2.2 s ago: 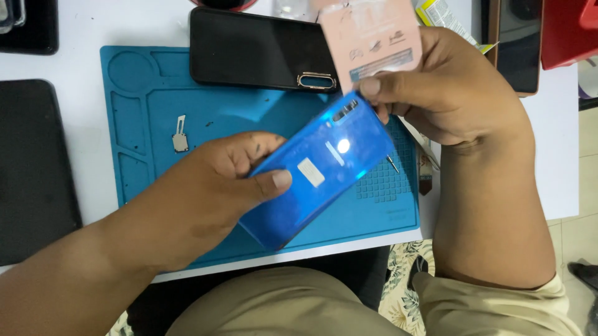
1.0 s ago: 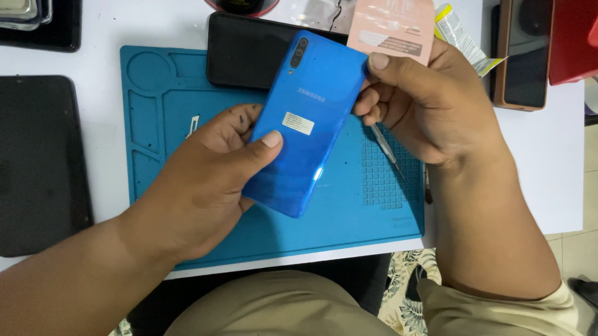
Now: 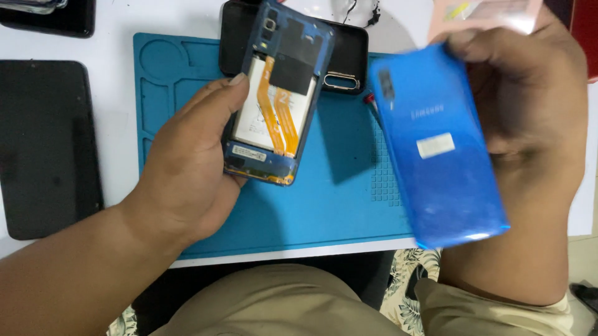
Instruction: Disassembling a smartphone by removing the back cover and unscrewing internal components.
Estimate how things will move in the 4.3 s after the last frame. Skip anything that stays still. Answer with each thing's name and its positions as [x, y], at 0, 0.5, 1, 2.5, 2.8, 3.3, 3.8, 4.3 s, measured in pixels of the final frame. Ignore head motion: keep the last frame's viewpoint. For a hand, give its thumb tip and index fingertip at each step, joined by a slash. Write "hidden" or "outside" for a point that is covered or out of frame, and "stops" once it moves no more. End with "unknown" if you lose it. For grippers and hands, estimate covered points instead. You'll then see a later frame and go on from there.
smartphone body with battery and orange flex cables: [278, 93] [267, 89] [249, 76] [265, 103] [265, 101] [260, 96] [264, 97] [240, 84]
blue Samsung back cover: [437, 145] [362, 171] [324, 172] [321, 175] [306, 183] [312, 156] [316, 166] [316, 163]
pink printed card: [486, 13] [387, 46] [352, 47] [430, 21] stops
silver screwdriver with red cap: [373, 105] [373, 105] hidden [363, 153] [350, 158] [361, 149] [349, 161] [335, 204]
left hand: [238, 81]/[258, 85] [232, 80]/[239, 83] [216, 78]/[214, 84] [269, 103]/[266, 92] [266, 102]/[263, 86] [263, 94]/[258, 83] [272, 104]/[268, 81] [248, 86]/[240, 57]
right hand: [458, 47]/[462, 18] [373, 84]/[386, 100] [361, 82]/[362, 78] [359, 198]/[352, 160] [347, 166]/[331, 167] [343, 156]/[345, 107] [367, 153]/[321, 128] [351, 241]/[297, 181]

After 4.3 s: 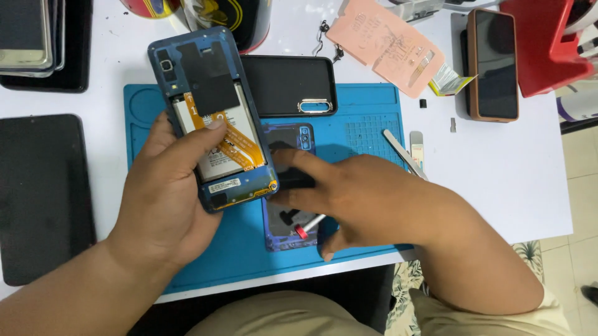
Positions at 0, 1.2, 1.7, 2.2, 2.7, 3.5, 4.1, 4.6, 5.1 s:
smartphone body with battery and orange flex cables: [213, 119] [221, 141] [216, 140] [226, 142] [225, 141] [158, 120] stops
blue Samsung back cover: [290, 185] [262, 172] [262, 172] [262, 172] [262, 172] [277, 181] [319, 141] [280, 83] [265, 83]
silver screwdriver with red cap: [315, 222] [354, 202] [346, 197] [305, 205] [299, 200] [295, 160] [353, 123] [308, 110] [300, 107]
left hand: [219, 121]/[213, 96] [188, 114]/[260, 114] [188, 115]/[256, 112] [206, 118]/[241, 104] [203, 120]/[241, 108] [118, 105]/[176, 79] [100, 105]/[171, 72] [105, 107]/[165, 73] [114, 114]/[168, 76]
right hand: [334, 257]/[275, 203] [408, 161]/[319, 192] [319, 207]/[318, 184] [300, 220]/[300, 217] [297, 210]/[292, 207] [254, 217]/[303, 121] [332, 148]/[335, 38] [286, 111]/[287, 67] [269, 107]/[259, 92]

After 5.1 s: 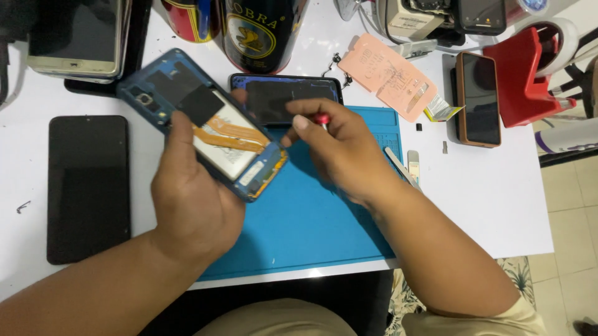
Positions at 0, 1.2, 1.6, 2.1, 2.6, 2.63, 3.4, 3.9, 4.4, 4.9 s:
smartphone body with battery and orange flex cables: [203, 125] [294, 192] [290, 194] [288, 192] [297, 193] stops
silver screwdriver with red cap: [323, 122] [357, 130] [321, 174] [345, 151] [392, 145] [387, 145] [378, 147] [349, 169] [351, 157] [359, 157]
left hand: [178, 117]/[218, 91] [289, 233]/[276, 169] [219, 111]/[212, 107] [278, 162]/[279, 140] [275, 233]/[293, 175] [275, 233]/[294, 175] [271, 235]/[290, 183] stops
right hand: [298, 120]/[287, 109] [338, 136]/[329, 126] [322, 229]/[306, 161] [327, 192]/[343, 168] [371, 158]/[400, 102] [372, 157]/[408, 101] [364, 158]/[379, 127] [349, 170]/[354, 155] [359, 165]/[355, 143] [355, 177]/[357, 141]

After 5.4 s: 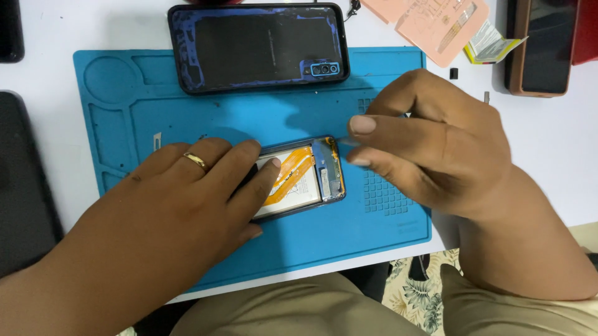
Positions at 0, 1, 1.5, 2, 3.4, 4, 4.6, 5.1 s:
silver screwdriver with red cap: [350, 142] [359, 141] [369, 136] [350, 131] [323, 52] [372, 34] [376, 134] [354, 170]
right hand: [359, 157]/[358, 127] [357, 173]/[362, 118] [367, 146]/[366, 113] [355, 141]/[333, 126] [326, 58]/[321, 46] [355, 36]/[353, 37] [354, 152]/[368, 101] [336, 188]/[343, 182]

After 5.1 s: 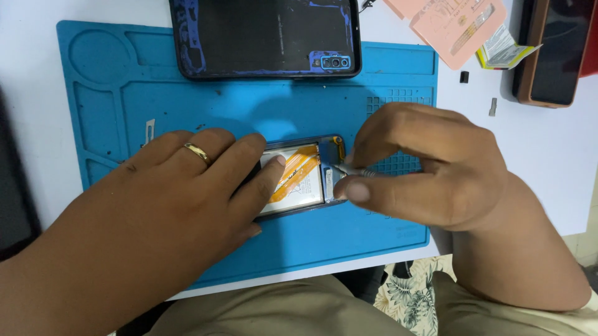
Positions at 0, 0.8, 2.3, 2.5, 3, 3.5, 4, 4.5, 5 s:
silver screwdriver with red cap: [366, 173] [359, 176] [362, 173] [388, 153] [341, 164] [325, 158] [325, 162] [327, 155] [345, 130]
right hand: [344, 190]/[354, 184] [365, 204]/[352, 193] [359, 197]/[363, 199] [393, 160]/[410, 92] [343, 163]/[338, 155] [340, 161]/[344, 155] [340, 166]/[347, 159] [335, 164]/[348, 148] [356, 144]/[358, 136]

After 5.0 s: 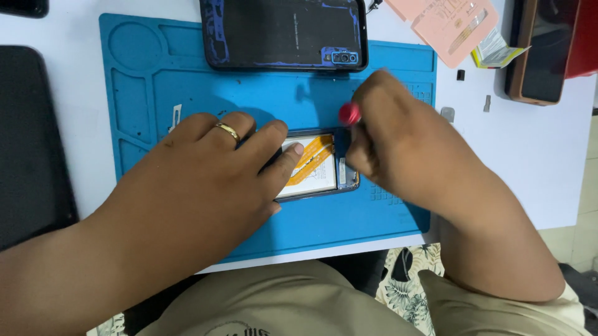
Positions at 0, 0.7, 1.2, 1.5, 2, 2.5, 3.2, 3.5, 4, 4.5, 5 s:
smartphone body with battery and orange flex cables: [292, 167] [287, 165] [279, 159] stops
silver screwdriver with red cap: [353, 118] [386, 48] [401, 110] [393, 118] [392, 132] [391, 132] [377, 141] [367, 144] [367, 147] stops
left hand: [265, 194]/[288, 146] [254, 195]/[279, 152] [255, 192]/[268, 147] stops
right hand: [363, 131]/[365, 123] [363, 42]/[373, 38] [378, 127]/[387, 87] [376, 136]/[405, 67] [374, 144]/[396, 105] [376, 146]/[400, 102] [362, 161]/[391, 127] [363, 159]/[380, 142] [366, 161]/[377, 153] [390, 162]/[368, 159] [373, 159]/[370, 156]

